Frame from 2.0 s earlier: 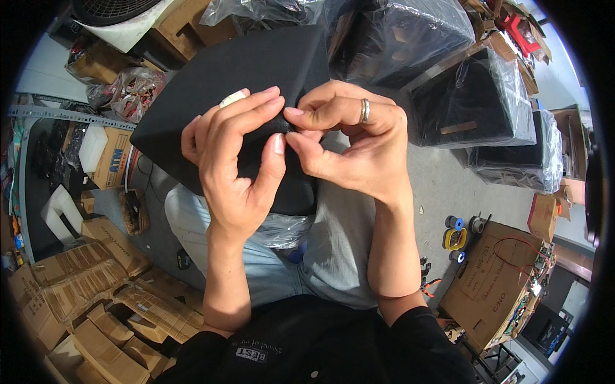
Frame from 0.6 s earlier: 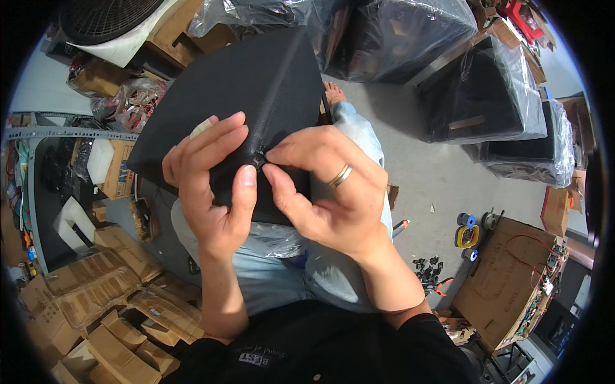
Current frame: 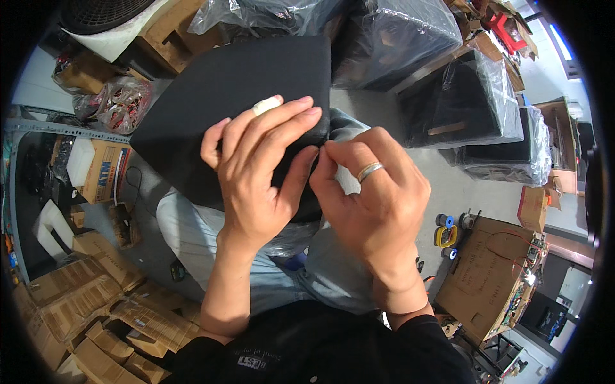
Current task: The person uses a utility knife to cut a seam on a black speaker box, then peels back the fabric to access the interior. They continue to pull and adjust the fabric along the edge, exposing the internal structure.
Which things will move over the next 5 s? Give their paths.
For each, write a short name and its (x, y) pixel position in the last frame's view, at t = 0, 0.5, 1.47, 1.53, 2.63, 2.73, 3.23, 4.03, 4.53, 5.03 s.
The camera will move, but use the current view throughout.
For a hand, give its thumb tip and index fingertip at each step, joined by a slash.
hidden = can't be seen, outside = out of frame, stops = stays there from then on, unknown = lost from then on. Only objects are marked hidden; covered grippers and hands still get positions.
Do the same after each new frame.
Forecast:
black speaker box: (245, 113) (252, 115) (242, 125) (233, 126) (235, 128) (242, 126) (245, 124) (242, 124) (243, 124) (250, 128)
left hand: (308, 144)/(316, 114) (312, 145)/(324, 114) (244, 191)/(226, 157) (238, 194)/(218, 161) (314, 175)/(310, 144) (324, 172)/(321, 143) (329, 170)/(328, 144) (323, 175)/(319, 147) (313, 183)/(306, 154) (262, 207)/(244, 179)
right hand: (329, 159)/(339, 159) (341, 143)/(348, 142) (370, 189)/(373, 193) (368, 192)/(371, 196) (340, 178)/(340, 168) (349, 175)/(349, 168) (348, 171)/(354, 172) (348, 172)/(356, 171) (388, 170)/(393, 172) (372, 203)/(372, 207)

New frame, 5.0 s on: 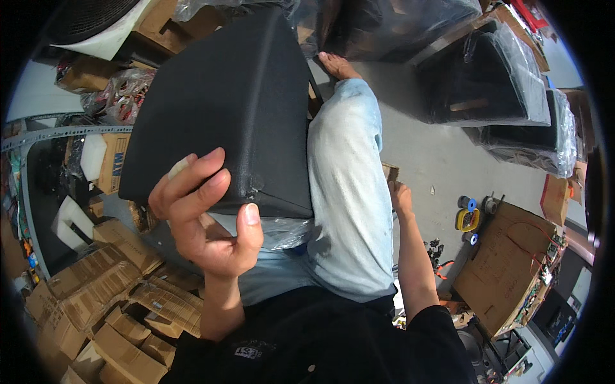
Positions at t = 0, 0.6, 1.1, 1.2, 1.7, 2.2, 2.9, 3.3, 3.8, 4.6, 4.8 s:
black speaker box: (227, 117) (223, 118) (213, 121) (212, 122) (211, 125) (214, 122) (214, 123) (217, 122) (215, 124) (216, 123) (220, 125)
left hand: (249, 201)/(222, 175) (253, 205)/(227, 179) (269, 201)/(245, 176) (271, 200)/(246, 176) (274, 201)/(251, 177) stops
right hand: (391, 181)/(392, 185) (313, 202)/(313, 188) (282, 211)/(286, 196) (282, 212)/(287, 200) (274, 203)/(292, 203) (286, 202)/(292, 197) (280, 193)/(291, 191) (286, 206)/(291, 195) (281, 213)/(291, 200) (416, 147)/(416, 156) (402, 163)/(400, 161)

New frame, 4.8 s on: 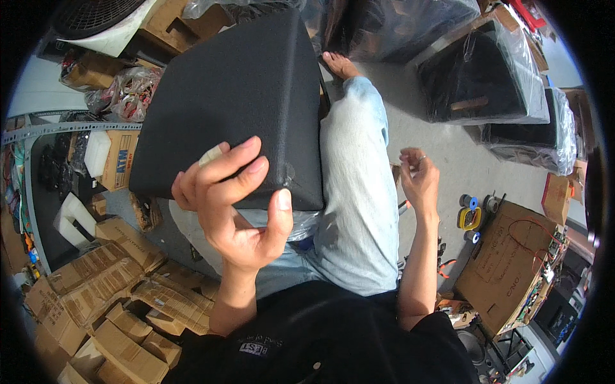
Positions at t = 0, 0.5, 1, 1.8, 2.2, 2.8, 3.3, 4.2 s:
black speaker box: (235, 111) (234, 111) (229, 112) (233, 111) (245, 111) (251, 110) (242, 113) (249, 117)
thin dark knife blade: hidden (289, 182) hidden hidden hidden (296, 190) (278, 195) hidden
left hand: (285, 188)/(263, 165) (288, 186)/(269, 162) (293, 181)/(278, 156) (293, 185)/(275, 160) (281, 193)/(261, 169) (274, 196)/(253, 172) (278, 197)/(256, 177) (267, 209)/(248, 185)
right hand: (405, 159)/(403, 157) (309, 190)/(308, 173) (305, 193)/(313, 178) (340, 162)/(347, 164) (412, 166)/(410, 173) (322, 197)/(326, 189) (291, 199)/(300, 192) (405, 164)/(404, 154)

